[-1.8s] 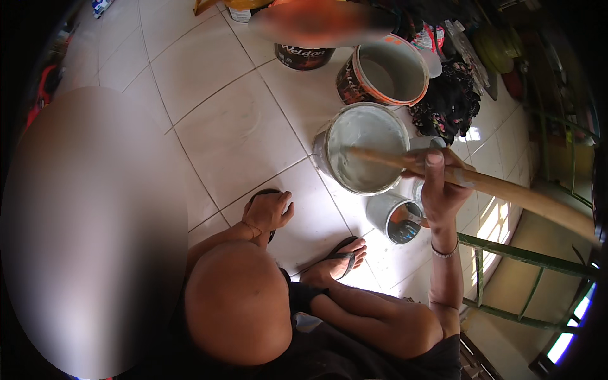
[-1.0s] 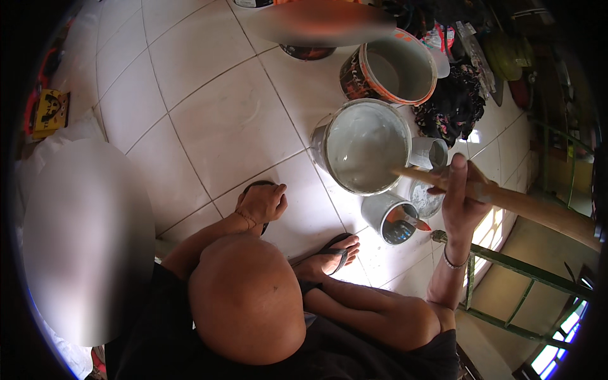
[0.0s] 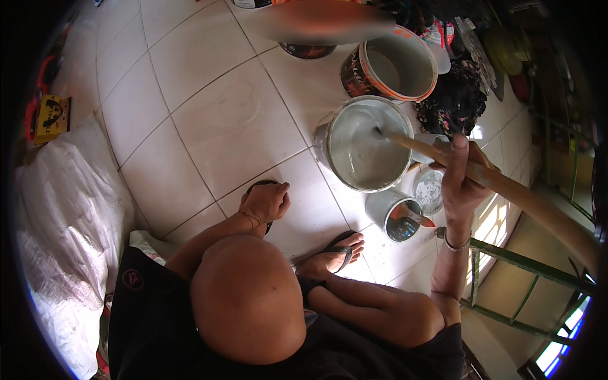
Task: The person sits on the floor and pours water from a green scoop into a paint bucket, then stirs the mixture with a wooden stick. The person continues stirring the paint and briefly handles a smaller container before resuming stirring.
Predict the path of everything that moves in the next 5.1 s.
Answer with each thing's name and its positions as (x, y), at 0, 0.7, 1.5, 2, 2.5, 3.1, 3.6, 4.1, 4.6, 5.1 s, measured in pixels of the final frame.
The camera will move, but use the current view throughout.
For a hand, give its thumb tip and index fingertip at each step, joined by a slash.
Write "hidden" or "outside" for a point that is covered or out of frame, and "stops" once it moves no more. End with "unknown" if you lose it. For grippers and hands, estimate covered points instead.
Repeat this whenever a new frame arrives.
long wooden stirring stick: (492, 179) (491, 187) (481, 170) (481, 176) (475, 187) (473, 186) (474, 192) (474, 202) (475, 210) (481, 200)
right hand: (452, 135)/(440, 146) (445, 148)/(432, 161) (431, 146)/(425, 147) (438, 152)/(432, 150) (432, 163)/(423, 161) (428, 157)/(426, 153) (428, 167)/(422, 161) (428, 178)/(419, 178) (424, 183)/(422, 181) (437, 171)/(428, 168)

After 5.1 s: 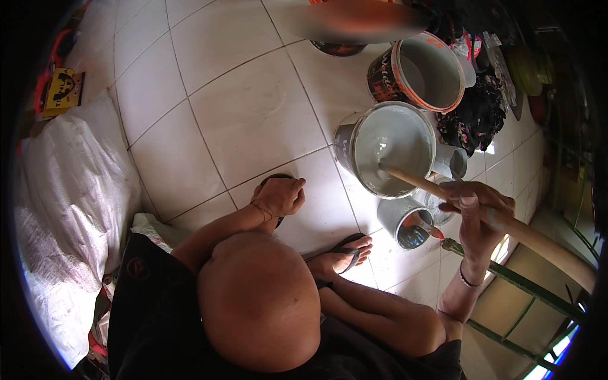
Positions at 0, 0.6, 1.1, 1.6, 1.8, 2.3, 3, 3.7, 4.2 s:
long wooden stirring stick: (498, 219) (496, 211) (494, 204) (497, 210) (499, 204) (494, 201) (502, 203) (503, 215) (503, 212)
right hand: (461, 186)/(450, 181) (462, 177)/(450, 177) (461, 169)/(449, 169) (457, 179)/(446, 181) (467, 167)/(461, 165) (469, 170)/(458, 166) (479, 162)/(468, 168) (465, 187)/(457, 182) (463, 175)/(455, 181)

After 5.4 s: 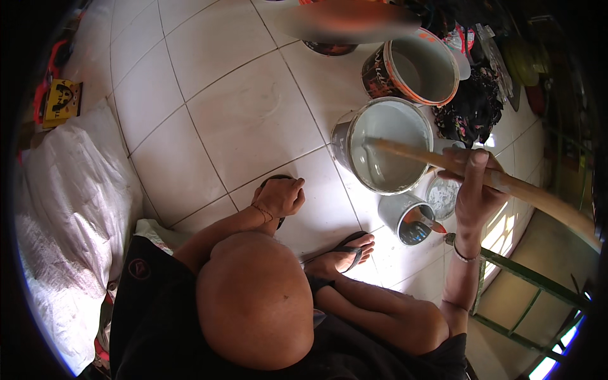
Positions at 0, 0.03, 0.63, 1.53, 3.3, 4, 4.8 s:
long wooden stirring stick: (498, 180) (498, 179) (501, 183) (500, 183) (457, 21) (448, 31) (437, 41)
left hand: (299, 193)/(298, 186) (299, 192)/(298, 185) (299, 191)/(298, 184) (299, 191)/(297, 185) (285, 170)/(284, 168) (288, 174)/(286, 173) (283, 172)/(282, 171)
right hand: (477, 150)/(458, 153) (479, 148)/(460, 150) (480, 144)/(461, 148) (475, 153)/(456, 160) (390, 105)/(404, 108) (392, 118)/(404, 115) (406, 115)/(419, 113)

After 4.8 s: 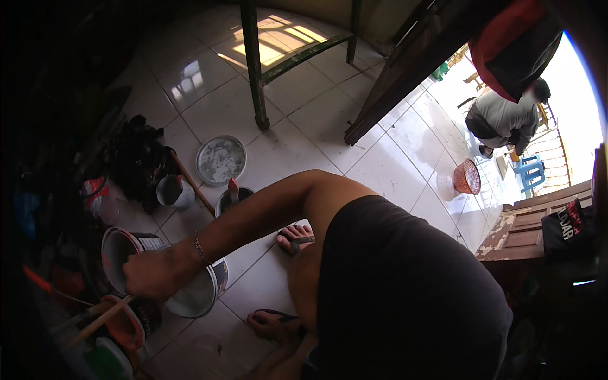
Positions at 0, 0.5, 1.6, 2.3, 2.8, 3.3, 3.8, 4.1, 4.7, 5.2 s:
long wooden stirring stick: (109, 313) (109, 303) (107, 304) (121, 236) (124, 236) (128, 237) (128, 232) (124, 214) (124, 226) (124, 235)
left hand: (254, 316)/(256, 314) (255, 315)/(256, 314) (254, 316)/(253, 315) (261, 305)/(255, 306) stops
right hand: (156, 296)/(150, 284) (160, 303)/(154, 289) (158, 293)/(152, 284) (156, 283)/(157, 276) (161, 281)/(161, 279) (159, 276)/(163, 275) (160, 273)/(161, 269) (152, 256)/(151, 252) (157, 266)/(158, 262) (156, 271)/(160, 269)

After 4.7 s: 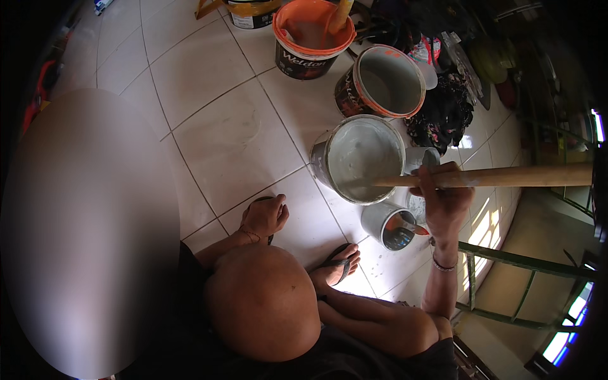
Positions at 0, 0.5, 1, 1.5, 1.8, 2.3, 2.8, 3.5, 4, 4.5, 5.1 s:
long wooden stirring stick: (481, 178) (474, 171) (473, 170) (471, 174) (486, 184) (481, 167) (474, 166) (482, 174) (482, 172) (482, 179) (477, 164)
right hand: (421, 168)/(423, 171) (416, 164)/(416, 169) (416, 162)/(417, 165) (411, 161)/(414, 163) (422, 166)/(425, 167) (419, 164)/(422, 163) (412, 162)/(413, 167) (427, 148)/(428, 150) (426, 147)/(427, 154) (423, 154)/(425, 157) (415, 161)/(417, 166)

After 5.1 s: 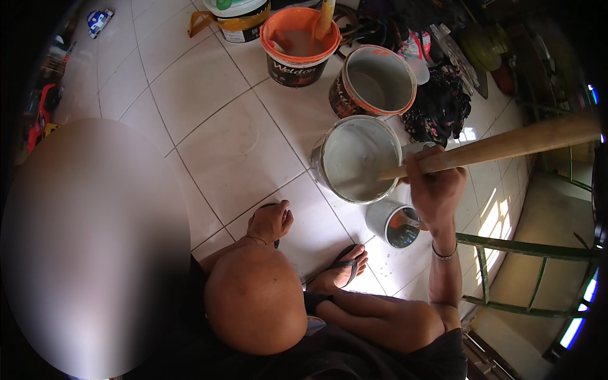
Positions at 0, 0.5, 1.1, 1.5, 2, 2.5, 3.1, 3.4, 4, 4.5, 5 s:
long wooden stirring stick: (471, 153) (469, 148) (473, 160) (466, 155) (468, 158) (473, 158) (481, 163) (466, 152) (471, 160) (483, 183) (502, 196)
right hand: (408, 156)/(411, 160) (405, 155)/(409, 158) (415, 146)/(414, 152) (407, 149)/(406, 160) (408, 147)/(409, 151) (413, 143)/(416, 148) (419, 148)/(422, 152) (401, 151)/(404, 155) (414, 143)/(418, 143) (447, 164)/(449, 165) (569, 220)/(574, 209)

